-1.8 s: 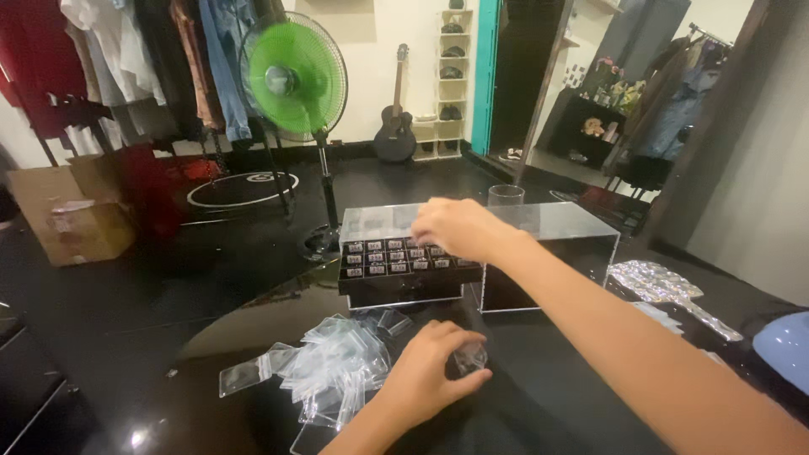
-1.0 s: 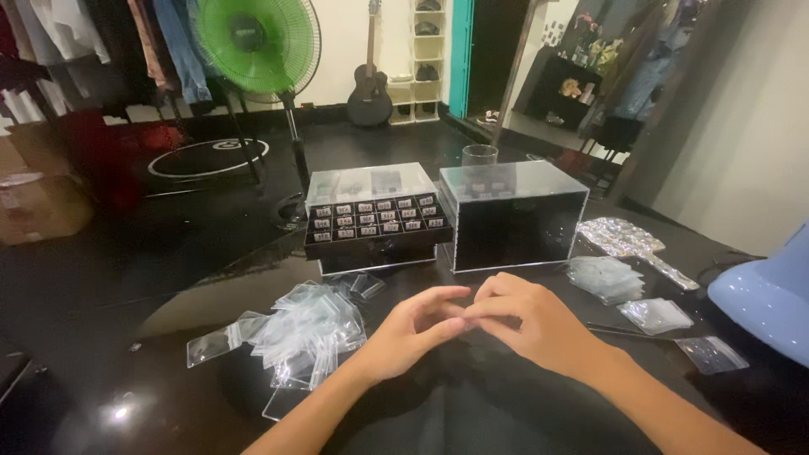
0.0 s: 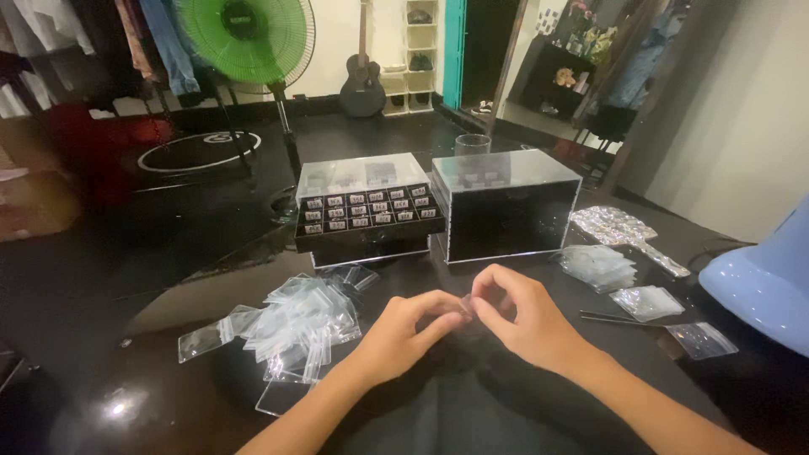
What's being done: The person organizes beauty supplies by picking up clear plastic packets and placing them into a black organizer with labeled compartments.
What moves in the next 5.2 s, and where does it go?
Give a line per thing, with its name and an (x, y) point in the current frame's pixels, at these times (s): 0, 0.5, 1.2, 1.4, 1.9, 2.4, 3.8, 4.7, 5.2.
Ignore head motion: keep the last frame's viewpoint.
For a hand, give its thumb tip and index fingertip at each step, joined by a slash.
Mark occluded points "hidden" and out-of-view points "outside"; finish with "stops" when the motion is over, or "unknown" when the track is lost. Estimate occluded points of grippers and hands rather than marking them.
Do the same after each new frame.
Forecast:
small clear zip bag: (465, 307) (461, 302) (451, 336) (453, 339) (455, 330) (463, 336) (521, 280) (654, 295) (648, 295)
left hand: (459, 317)/(468, 317) (457, 317)/(460, 316) (453, 318)/(440, 327) (457, 318)/(446, 330) (452, 303)/(441, 321) (459, 314)/(448, 327) (471, 326)/(477, 320) (463, 338)/(474, 341) (465, 340)/(474, 343)
right hand: (477, 301)/(476, 307) (479, 304)/(479, 311) (468, 318)/(466, 323) (468, 319)/(466, 328) (466, 306)/(472, 316) (466, 312)/(471, 313) (525, 268)/(523, 279) (670, 287)/(677, 273) (663, 298)/(689, 295)

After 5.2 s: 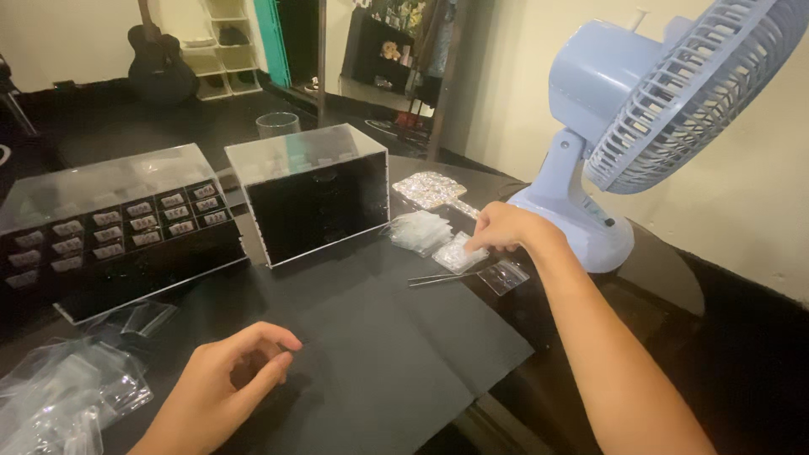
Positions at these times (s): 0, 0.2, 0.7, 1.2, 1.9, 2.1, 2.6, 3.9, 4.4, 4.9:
small clear zip bag: hidden hidden hidden hidden hidden hidden (100, 370) (183, 343) (205, 344) (201, 349)
left hand: (285, 361)/(297, 360) (287, 361)/(298, 361) (276, 356)/(283, 362) (275, 363)/(271, 380) (142, 385)/(125, 360) (134, 371)/(125, 339) (83, 396)/(117, 353) (170, 337)/(182, 326) (192, 343)/(192, 334) (191, 344)/(190, 347)
right hand: (470, 253)/(487, 246) (468, 246)/(479, 241) (378, 253)/(386, 260) (131, 197)/(123, 211) (184, 281)/(182, 286) (201, 309)/(200, 313) (219, 326)/(218, 330) (192, 322)/(187, 324) (205, 314)/(204, 320) (207, 315)/(214, 319)

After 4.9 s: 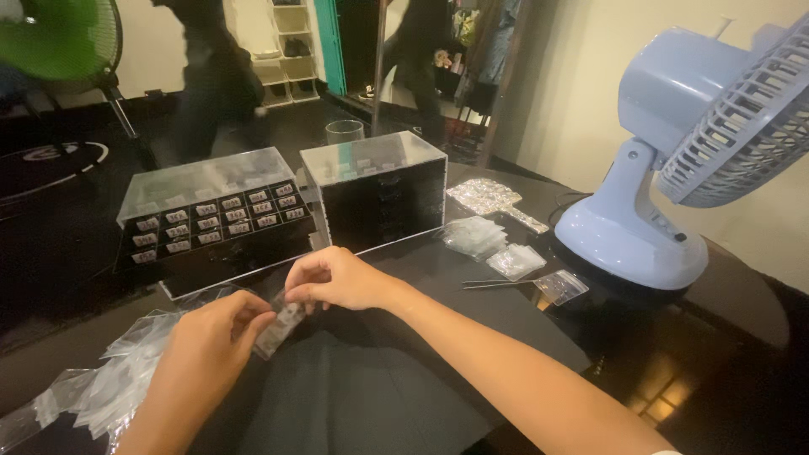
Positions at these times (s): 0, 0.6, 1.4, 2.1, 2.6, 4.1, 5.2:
small clear zip bag: (278, 327) (287, 307) (286, 313) (286, 302) (303, 300) (337, 328) (326, 317)
left hand: (269, 322)/(268, 325) (211, 308)/(219, 308) (269, 307)/(257, 293) (275, 312)/(277, 297) (282, 318)/(280, 290) (332, 323)/(327, 311) (335, 338)/(327, 297)
right hand: (285, 298)/(290, 302) (292, 289)/(297, 296) (288, 293)/(294, 300) (293, 287)/(292, 283) (327, 289)/(322, 287) (339, 323)/(334, 329) (345, 309)/(344, 323)

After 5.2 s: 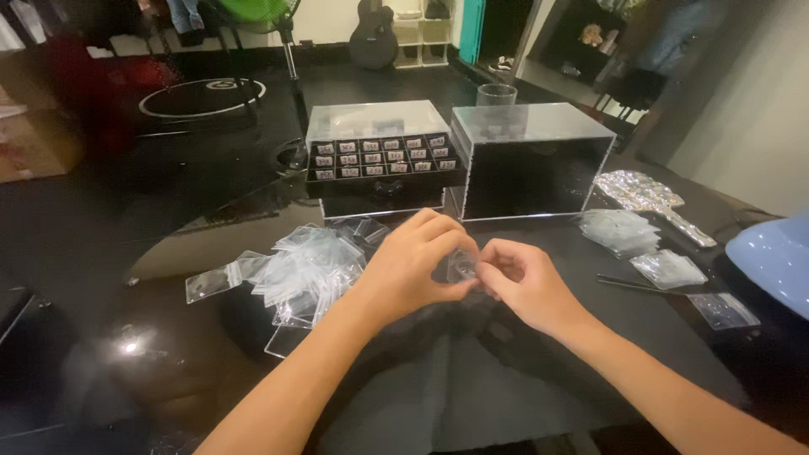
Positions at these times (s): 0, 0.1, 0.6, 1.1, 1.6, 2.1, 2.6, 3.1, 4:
small clear zip bag: (463, 268) (461, 265) (439, 269) (434, 263) (434, 269) (436, 270) (445, 254) (474, 280) (492, 299)
left hand: (470, 289)/(474, 249) (471, 292)/(476, 247) (450, 292)/(450, 257) (450, 285)/(441, 259) (449, 288)/(441, 263) (452, 293)/(444, 266) (449, 229)/(468, 231) (484, 244)/(507, 273) (495, 271)/(491, 283)
right hand: (479, 266)/(475, 279) (480, 268)/(475, 279) (455, 172)/(447, 162) (395, 171)/(391, 168) (401, 179)/(396, 177) (396, 177)/(394, 177) (458, 179)/(453, 176) (502, 257)/(490, 261) (500, 280)/(496, 277)

